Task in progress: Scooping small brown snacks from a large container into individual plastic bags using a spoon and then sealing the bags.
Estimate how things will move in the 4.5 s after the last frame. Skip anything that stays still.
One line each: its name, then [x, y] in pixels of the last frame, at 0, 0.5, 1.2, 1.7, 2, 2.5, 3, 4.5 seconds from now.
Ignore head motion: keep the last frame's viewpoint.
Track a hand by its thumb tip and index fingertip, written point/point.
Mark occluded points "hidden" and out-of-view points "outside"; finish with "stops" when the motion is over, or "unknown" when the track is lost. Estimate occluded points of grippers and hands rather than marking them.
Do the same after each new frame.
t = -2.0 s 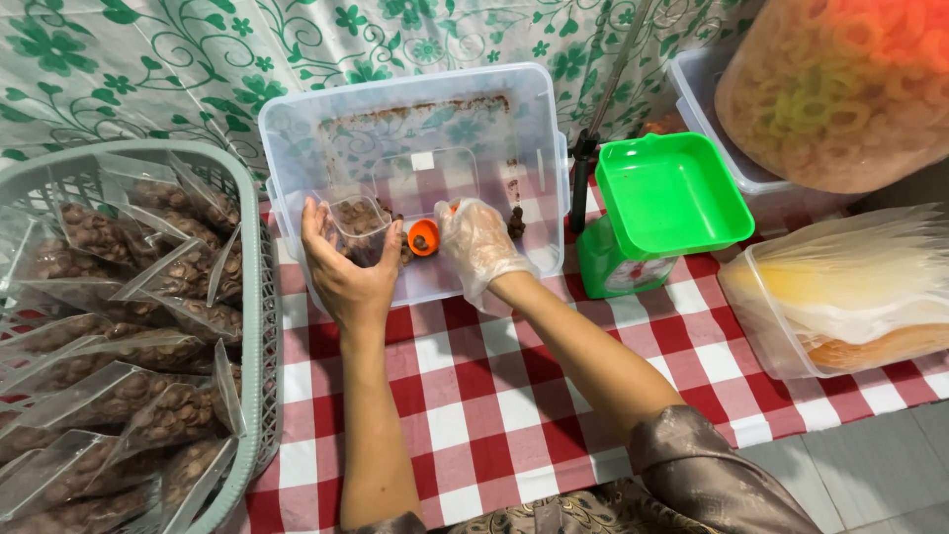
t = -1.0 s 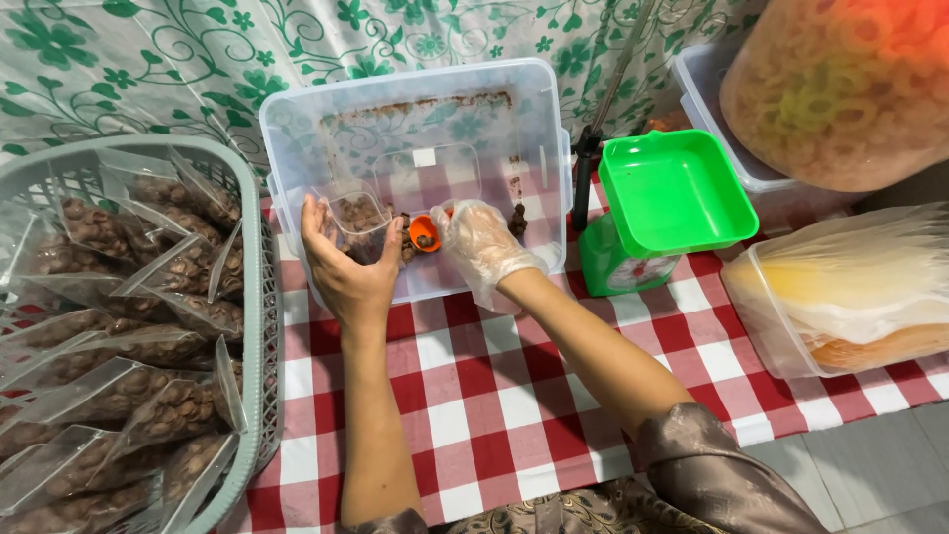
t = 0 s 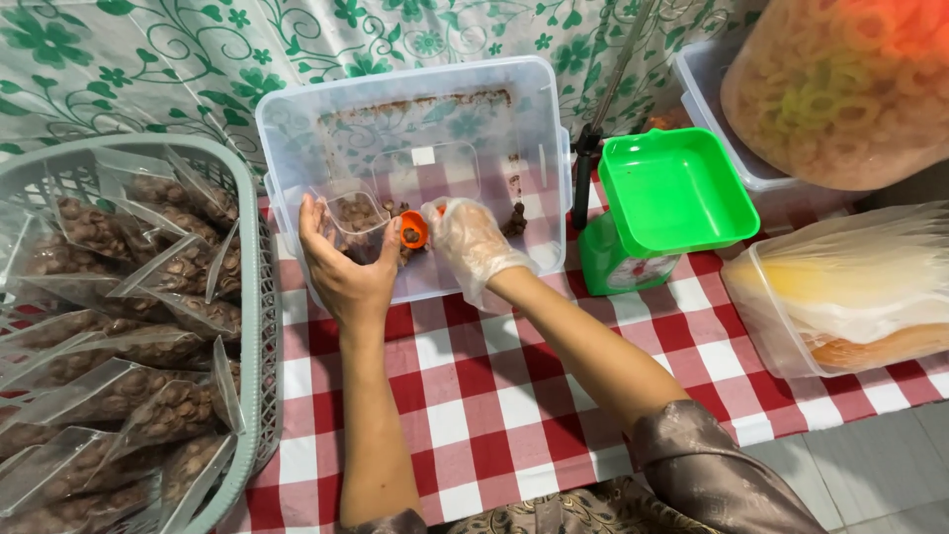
orange plastic scoop: [417, 228] [420, 232] [425, 229] [432, 205] [432, 195] [438, 176] [394, 171] [399, 240]
clear zip bag of brown snacks: [354, 227] [355, 226] [353, 228] [352, 228] [355, 227] [353, 227] [361, 229] [335, 233]
left hand: [398, 218]/[303, 196] [399, 219]/[303, 198] [397, 218]/[302, 198] [396, 218]/[300, 198] [396, 218]/[302, 198] [396, 219]/[301, 198] [402, 223]/[308, 200] [376, 220]/[281, 214]
right hand: [424, 215]/[433, 227] [421, 230]/[429, 231] [427, 198]/[439, 227] [452, 173]/[451, 197] [461, 166]/[455, 183] [478, 149]/[470, 168] [466, 145]/[448, 151] [406, 203]/[421, 246]

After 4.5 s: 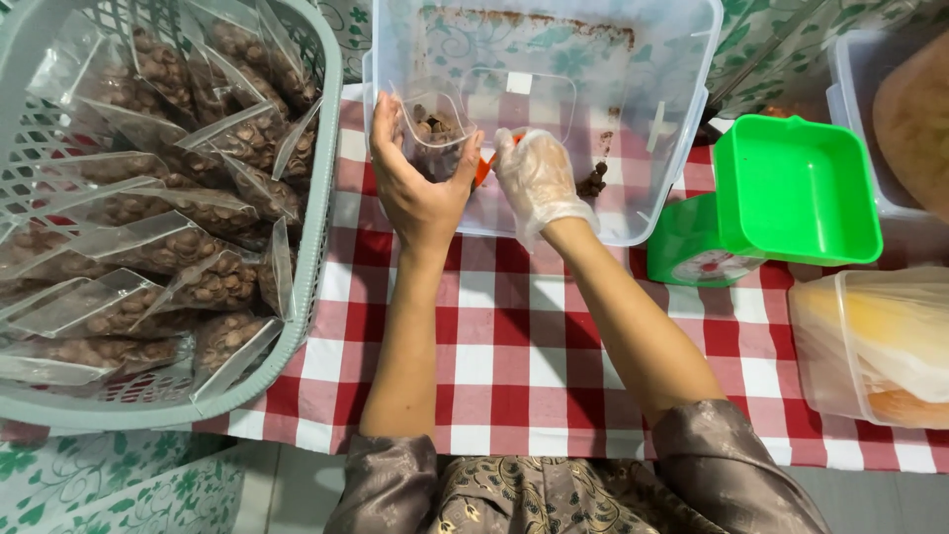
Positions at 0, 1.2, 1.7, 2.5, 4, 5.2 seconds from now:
orange plastic scoop: [483, 168] [500, 79] [507, 90] [554, 181] [558, 190] [558, 190]
clear zip bag of brown snacks: [433, 139] [455, 139] [450, 144] [439, 147] [850, 91] [895, 151]
left hand: [479, 137]/[383, 102] [499, 148]/[410, 96] [501, 149]/[409, 97] [488, 136]/[378, 91] [938, 98]/outside [943, 209]/[873, 70]
right hand: [504, 128]/[505, 181] [554, 100]/[531, 86] [596, 83]/[566, 85] [555, 180]/[574, 192] outside/[947, 210] outside

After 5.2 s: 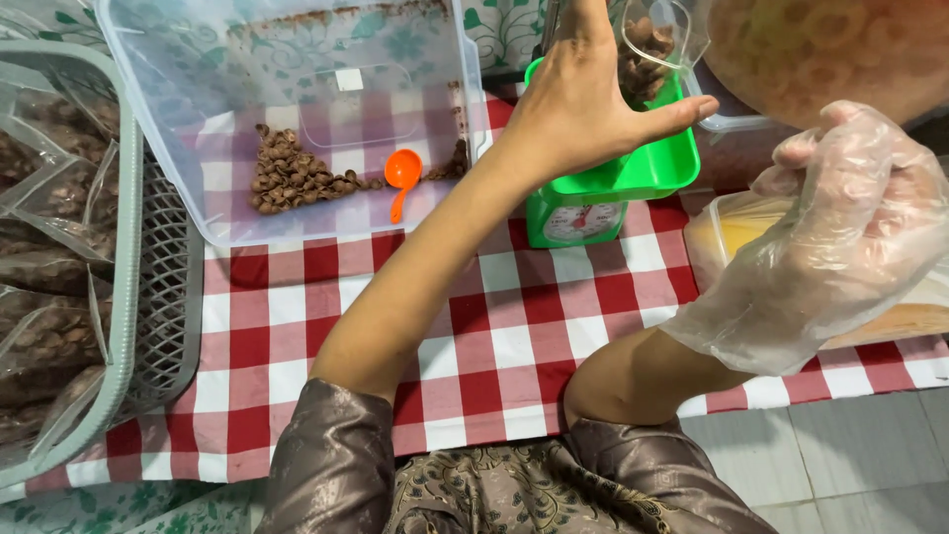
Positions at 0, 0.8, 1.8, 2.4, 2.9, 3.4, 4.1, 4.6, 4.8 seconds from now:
clear zip bag of brown snacks: [649, 56] [423, 206] [362, 242] [354, 278] [357, 273] [354, 276] [395, 283] [382, 269] [377, 258]
left hand: [709, 108]/outside [495, 255]/[396, 157] [396, 271]/[407, 210] [394, 281]/[405, 248] [404, 268]/[417, 223] [397, 270]/[402, 245] [399, 247]/[429, 227] [398, 234]/[417, 210] [394, 231]/[406, 213]
right hand: [858, 130]/[831, 116] [439, 257]/[457, 166] [380, 243]/[387, 204] [374, 263]/[373, 230] [369, 254]/[366, 219] [382, 252]/[379, 246] [412, 237]/[412, 230] [413, 229]/[398, 218] [420, 214]/[400, 207]

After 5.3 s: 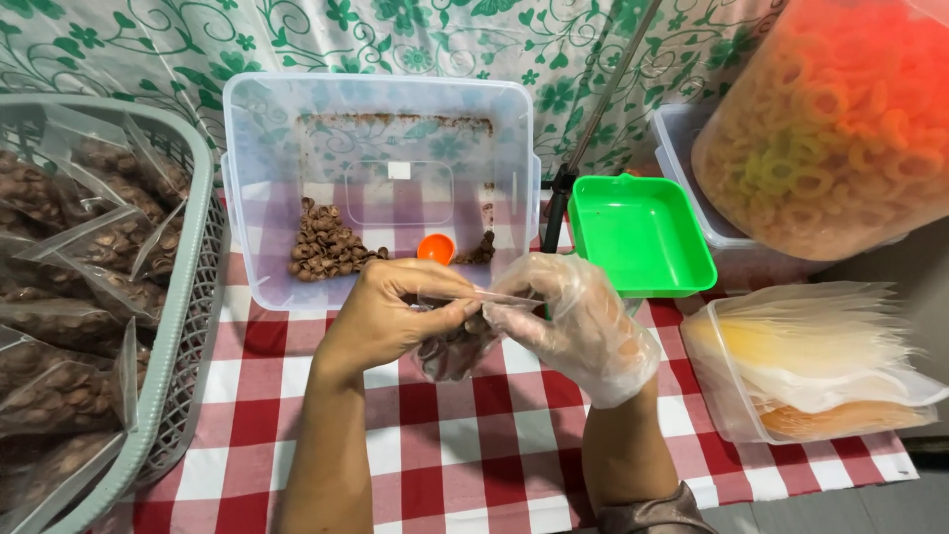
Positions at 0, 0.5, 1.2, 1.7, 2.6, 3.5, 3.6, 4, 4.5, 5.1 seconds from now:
clear zip bag of brown snacks: [458, 335] [460, 349] [455, 353] [449, 353] stops
left hand: [476, 309]/[485, 295] [472, 311]/[478, 302] [461, 303]/[464, 296] stops
right hand: [481, 309]/[488, 300] [487, 307]/[489, 306] [476, 296]/[487, 302] [468, 298]/[477, 302] [458, 303]/[472, 305] [460, 307]/[471, 305] [460, 306]/[469, 305] [466, 307]/[480, 306] stops

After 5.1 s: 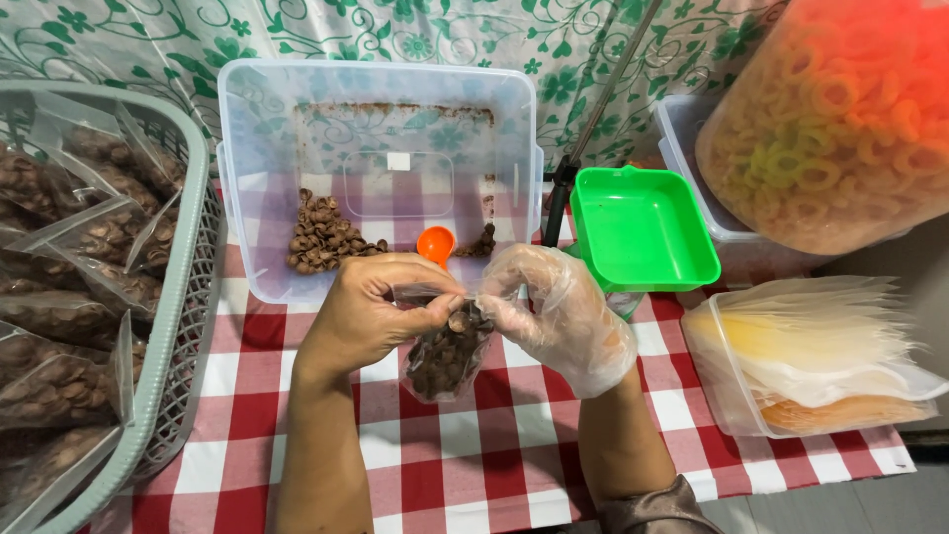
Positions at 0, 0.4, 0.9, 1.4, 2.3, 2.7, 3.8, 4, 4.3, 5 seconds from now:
clear zip bag of brown snacks: [448, 350] [448, 346] [450, 346] [450, 339] [447, 340] [444, 340] [441, 339] [441, 338] [447, 328] [455, 323]
left hand: [458, 299]/[463, 294] [458, 296]/[464, 291] [458, 296]/[464, 291] [454, 296]/[460, 288] [452, 294]/[455, 289] [451, 293]/[454, 290] [459, 297]/[465, 291] [457, 296]/[462, 293] [446, 299]/[450, 287] [440, 294]/[441, 287]
right hand: [464, 300]/[479, 303] [472, 296]/[491, 305] [470, 294]/[485, 305] [489, 293]/[504, 301] [477, 296]/[492, 303] [472, 291]/[488, 297] [465, 297]/[468, 292] [463, 297]/[468, 294] [474, 292]/[482, 292] [480, 291]/[487, 294]

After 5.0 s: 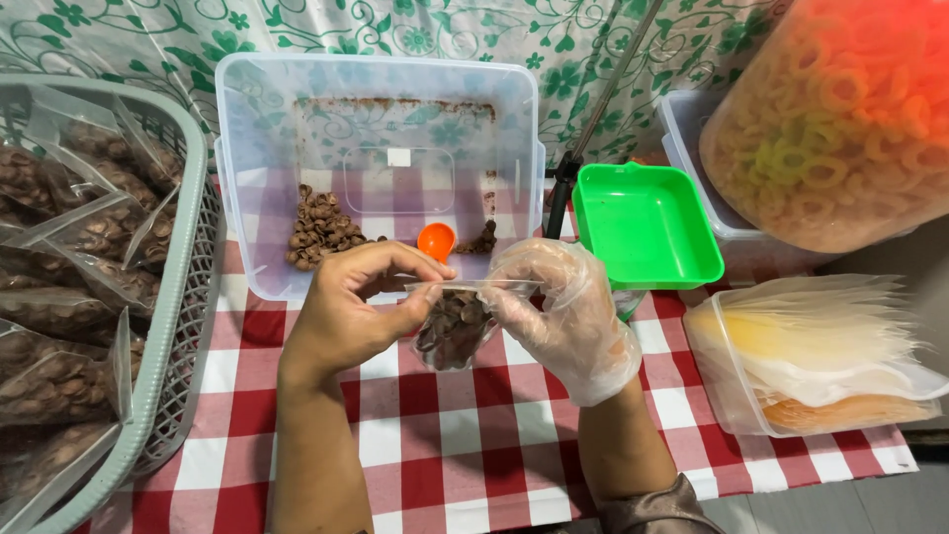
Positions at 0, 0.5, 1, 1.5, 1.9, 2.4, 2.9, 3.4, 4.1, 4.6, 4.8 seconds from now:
clear zip bag of brown snacks: [455, 322] [456, 317] [457, 317] [462, 314] [463, 314] [460, 315] [463, 314] [464, 305] [460, 306] [470, 308] [470, 305]
right hand: [481, 289]/[488, 293] [484, 282]/[490, 294] [484, 283]/[494, 293] [489, 277]/[498, 285] [488, 278]/[495, 288] [488, 279]/[495, 288] [484, 277]/[493, 287] [489, 268]/[497, 277] [488, 265]/[496, 278] [497, 264]/[505, 272] [501, 261]/[509, 269]

